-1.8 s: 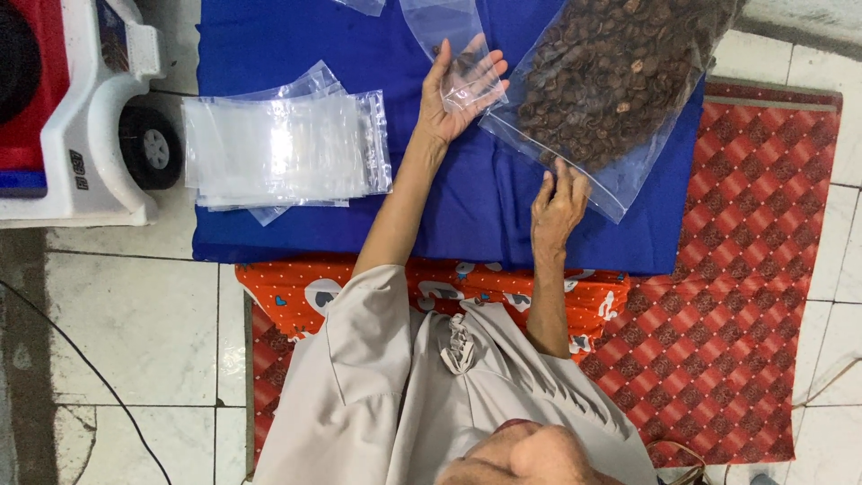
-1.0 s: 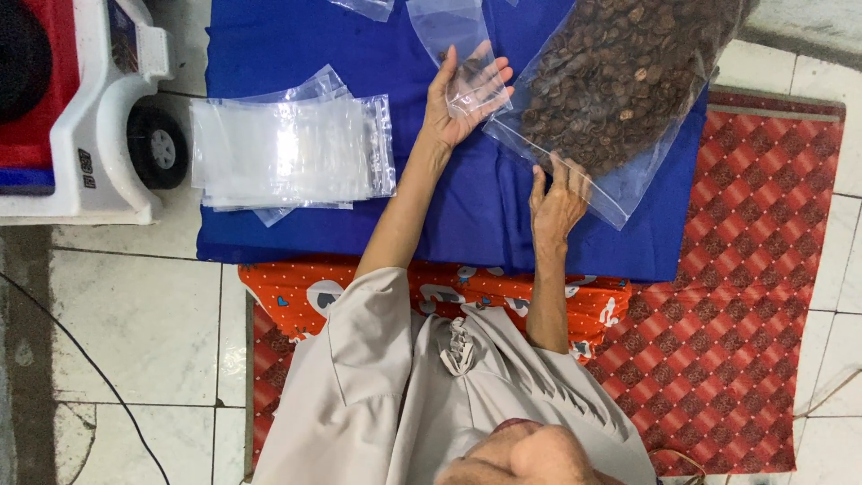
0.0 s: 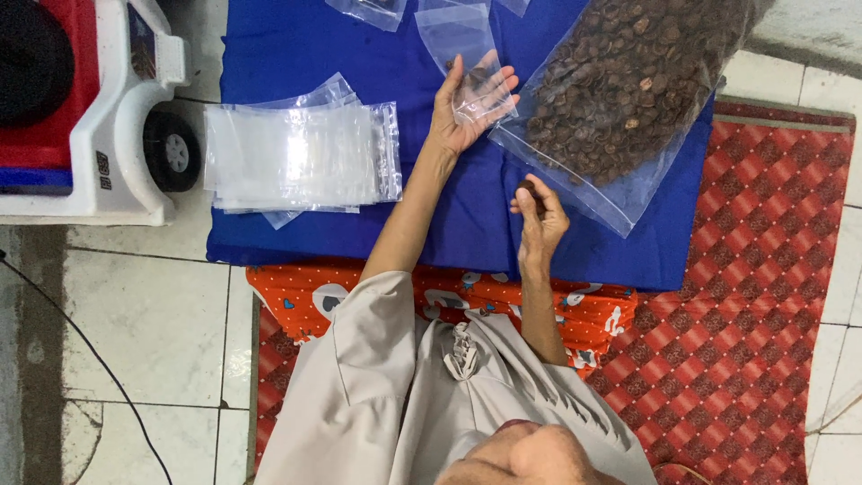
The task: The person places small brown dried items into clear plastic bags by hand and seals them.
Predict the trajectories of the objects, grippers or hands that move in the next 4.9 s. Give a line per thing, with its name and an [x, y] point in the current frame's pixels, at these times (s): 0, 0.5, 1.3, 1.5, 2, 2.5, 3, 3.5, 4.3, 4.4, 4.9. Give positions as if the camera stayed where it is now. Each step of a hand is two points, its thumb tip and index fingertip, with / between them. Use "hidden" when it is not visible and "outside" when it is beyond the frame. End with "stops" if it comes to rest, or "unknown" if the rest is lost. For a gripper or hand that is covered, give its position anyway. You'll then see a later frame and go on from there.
first pinch of brown dried pieces: [529, 198] [476, 108] [476, 66] [476, 67] [476, 67] [476, 67] hidden hidden hidden hidden hidden
second pinch of brown dried pieces: hidden hidden hidden hidden hidden [540, 193] [499, 137] [488, 116] hidden hidden hidden
right hand: [523, 189]/[531, 176] [494, 126]/[509, 108] [537, 190]/[533, 173] [552, 179]/[554, 159] [542, 164]/[550, 150] [530, 192]/[544, 175] [498, 145]/[514, 121] [486, 125]/[516, 99] [480, 156]/[473, 147] [484, 156]/[475, 148] [504, 144]/[506, 128]

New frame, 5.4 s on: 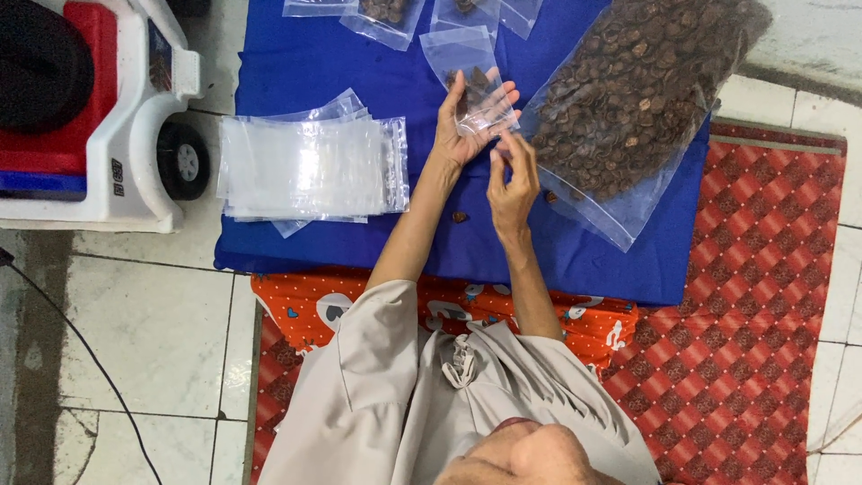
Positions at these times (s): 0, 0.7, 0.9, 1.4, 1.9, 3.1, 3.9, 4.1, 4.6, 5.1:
brown dried piece: [459, 216] [486, 188] [499, 147] hidden hidden hidden hidden hidden hidden hidden
right hand: [495, 153]/[498, 136] [481, 187]/[480, 174] [493, 149]/[500, 132] [496, 173]/[495, 160] [555, 199]/[546, 186] [505, 157]/[502, 142] [499, 180]/[497, 165] [530, 203]/[520, 184] [551, 179]/[546, 150] [548, 179]/[543, 161]

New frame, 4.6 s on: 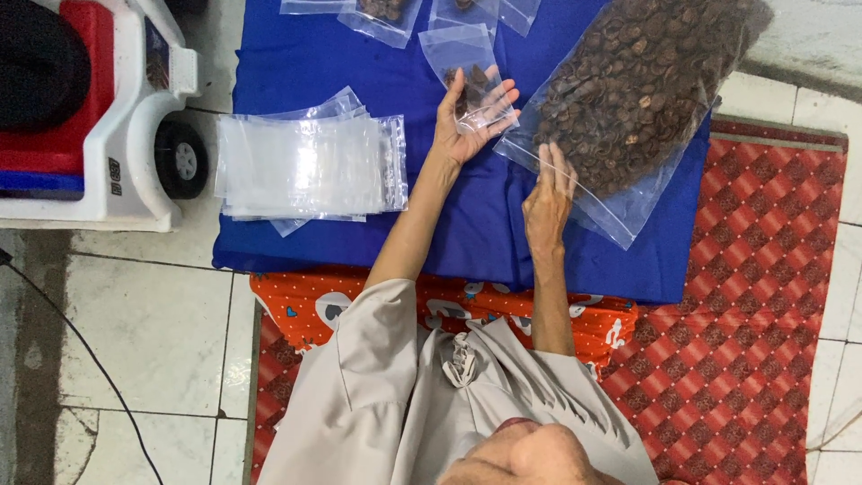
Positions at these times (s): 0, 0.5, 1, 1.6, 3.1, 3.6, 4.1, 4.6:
brown dried piece: hidden hidden hidden hidden [506, 178] [488, 131] [487, 132] [480, 123]
right hand: [548, 177]/[543, 148] [545, 176]/[540, 158] [564, 193]/[569, 165] [549, 189]/[554, 169] [508, 186]/[509, 178] [493, 134]/[493, 113] [501, 154]/[492, 137] [486, 166]/[488, 138]

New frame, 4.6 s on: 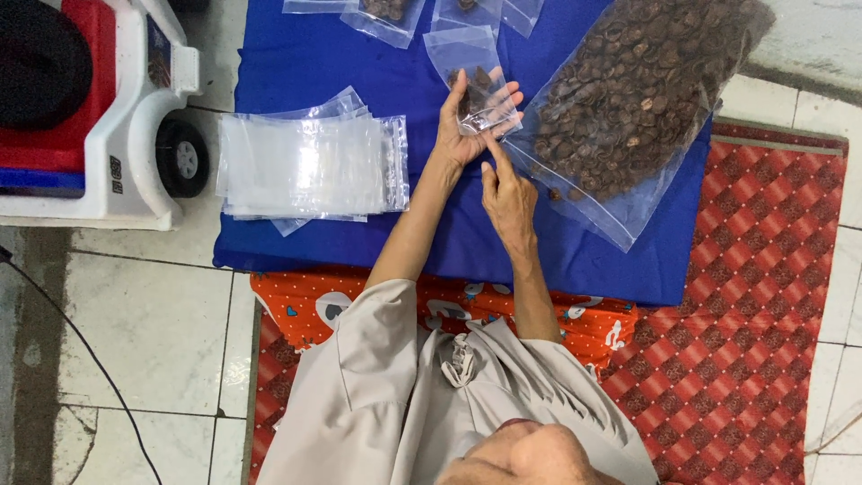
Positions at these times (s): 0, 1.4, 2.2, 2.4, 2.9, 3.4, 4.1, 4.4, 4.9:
pinch of brown dried pieces: hidden hidden hidden hidden hidden hidden [530, 197] [506, 147] [497, 136]
right hand: [488, 166]/[490, 138] [559, 204]/[573, 184] [570, 197]/[575, 171] [563, 202]/[573, 174] [551, 182]/[553, 162] [550, 181]/[554, 171] [527, 190]/[529, 182] [501, 148]/[520, 126] [493, 136]/[526, 110]

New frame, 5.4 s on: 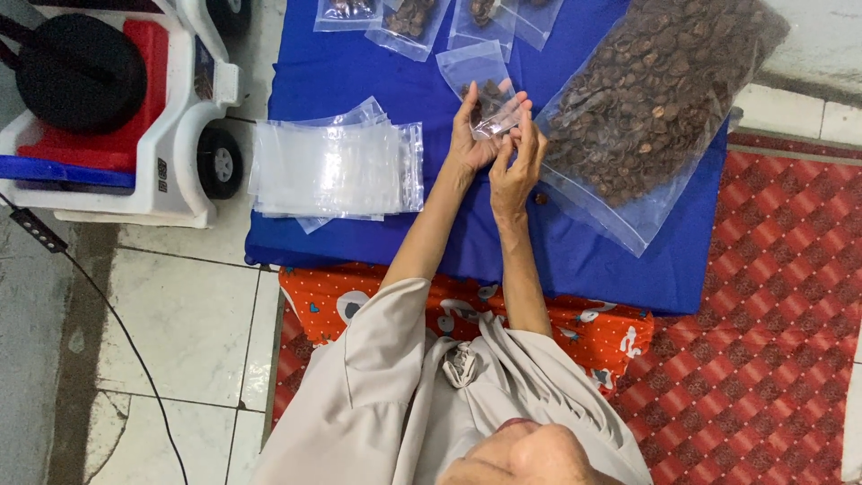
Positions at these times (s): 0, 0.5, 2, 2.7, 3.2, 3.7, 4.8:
small clear zip bag: [481, 90] [484, 90] [476, 95] [501, 129] [481, 135] [489, 143] [478, 136]
left hand: [474, 84]/[507, 84] [474, 83]/[508, 84] [462, 87]/[506, 89] [476, 109]/[535, 122] [461, 113]/[512, 126] [462, 116]/[513, 132] [469, 120]/[504, 124]
right hand: [511, 135]/[526, 113] [520, 197]/[509, 187] [556, 180]/[552, 161] [550, 176]/[551, 166] [547, 181]/[544, 173] [548, 178]/[546, 172] [522, 173]/[541, 150]

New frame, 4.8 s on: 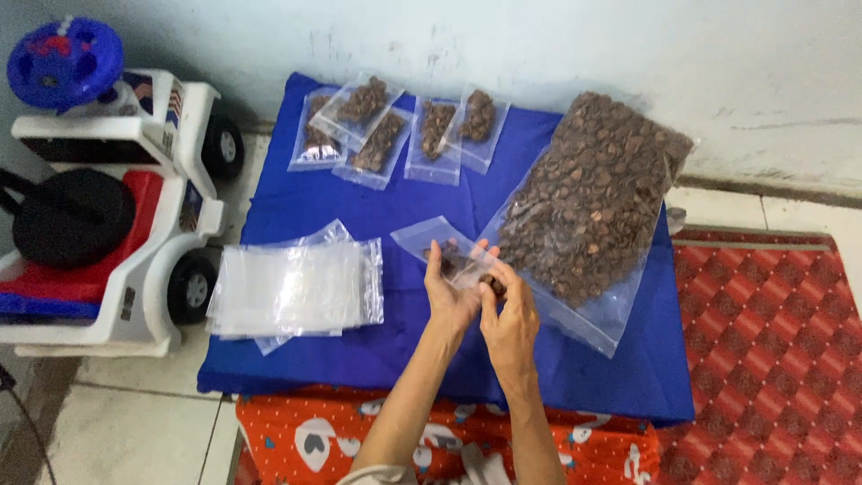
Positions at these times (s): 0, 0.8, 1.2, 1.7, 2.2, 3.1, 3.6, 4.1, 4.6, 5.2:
small clear zip bag: [444, 253] [450, 257] [450, 258] [451, 265] [464, 263] [482, 286] [480, 296] [494, 284] [489, 294] [499, 285]
left hand: [434, 240]/[467, 241] [435, 244]/[463, 248] [433, 247]/[459, 245] [463, 268]/[481, 257] [472, 273]/[472, 264] [445, 280]/[445, 265] [460, 299]/[449, 267] [447, 289]/[424, 260] [461, 309]/[455, 275] [456, 296]/[447, 276]
right hand: [483, 283]/[496, 262] [480, 284]/[491, 261] [486, 293]/[486, 280] [486, 291]/[481, 271] [480, 300]/[484, 282] [499, 312]/[498, 294] [491, 326]/[491, 299] [515, 303]/[513, 302] [507, 315]/[503, 306] [518, 312]/[521, 300]

